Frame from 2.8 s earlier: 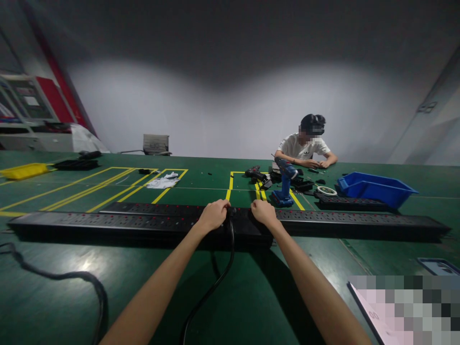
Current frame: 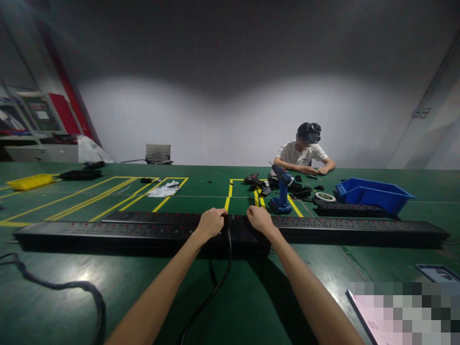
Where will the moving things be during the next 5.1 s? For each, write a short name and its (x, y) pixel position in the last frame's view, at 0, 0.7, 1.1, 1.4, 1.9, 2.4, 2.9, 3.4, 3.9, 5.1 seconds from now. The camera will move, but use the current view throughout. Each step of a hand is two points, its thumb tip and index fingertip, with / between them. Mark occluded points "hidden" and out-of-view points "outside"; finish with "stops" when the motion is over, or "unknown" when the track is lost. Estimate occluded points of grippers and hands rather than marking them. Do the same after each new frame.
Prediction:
right hand: (249, 211)/(250, 214) (233, 222)/(228, 207) (230, 222)/(224, 217) (230, 222)/(226, 218) (232, 221)/(228, 210) (232, 222)/(226, 215) stops

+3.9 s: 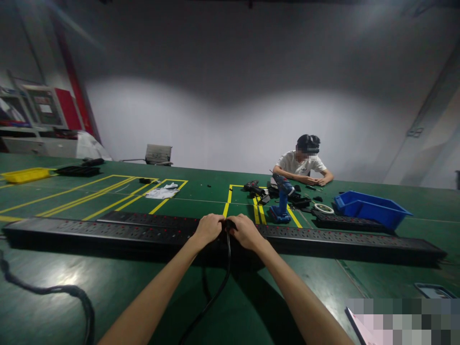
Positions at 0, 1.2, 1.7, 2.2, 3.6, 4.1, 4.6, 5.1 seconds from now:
black power plug with cable: (227, 225) (229, 225) (229, 225) (230, 223) (223, 261) (230, 267) stops
right hand: (232, 228)/(228, 222) (232, 228)/(228, 222) (232, 228)/(228, 222) (232, 226)/(228, 217) (236, 264)/(216, 259) (255, 232)/(245, 227) (294, 218)/(295, 223) (292, 220)/(296, 226)

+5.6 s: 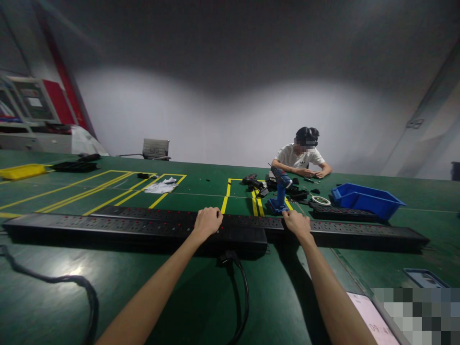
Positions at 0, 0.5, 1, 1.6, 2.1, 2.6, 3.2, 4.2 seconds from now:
black power plug with cable: (229, 257) (229, 257) (229, 257) (229, 257) (228, 258) (225, 237) (222, 216) (221, 214)
left hand: (222, 212)/(220, 215) (218, 212)/(216, 215) (216, 212)/(215, 215) (215, 206)/(218, 204) (230, 262)/(241, 248) (242, 255)/(240, 254) (226, 215)/(230, 206) (224, 214)/(227, 207)

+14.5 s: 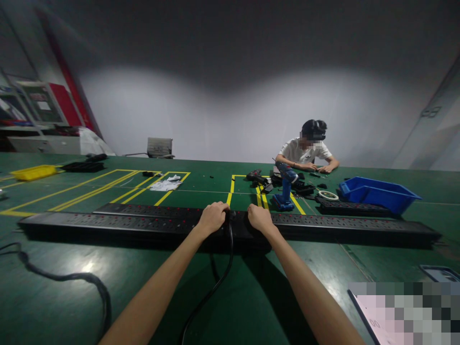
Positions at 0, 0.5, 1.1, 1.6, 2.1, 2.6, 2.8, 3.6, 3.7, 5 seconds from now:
right hand: (251, 209)/(251, 212) (247, 208)/(244, 207) (235, 220)/(230, 209) (234, 218)/(226, 214) (234, 218)/(229, 211) (234, 219)/(229, 212) (233, 218)/(229, 210) (231, 211)/(230, 211) (229, 212)/(230, 211) (235, 213)/(229, 208)

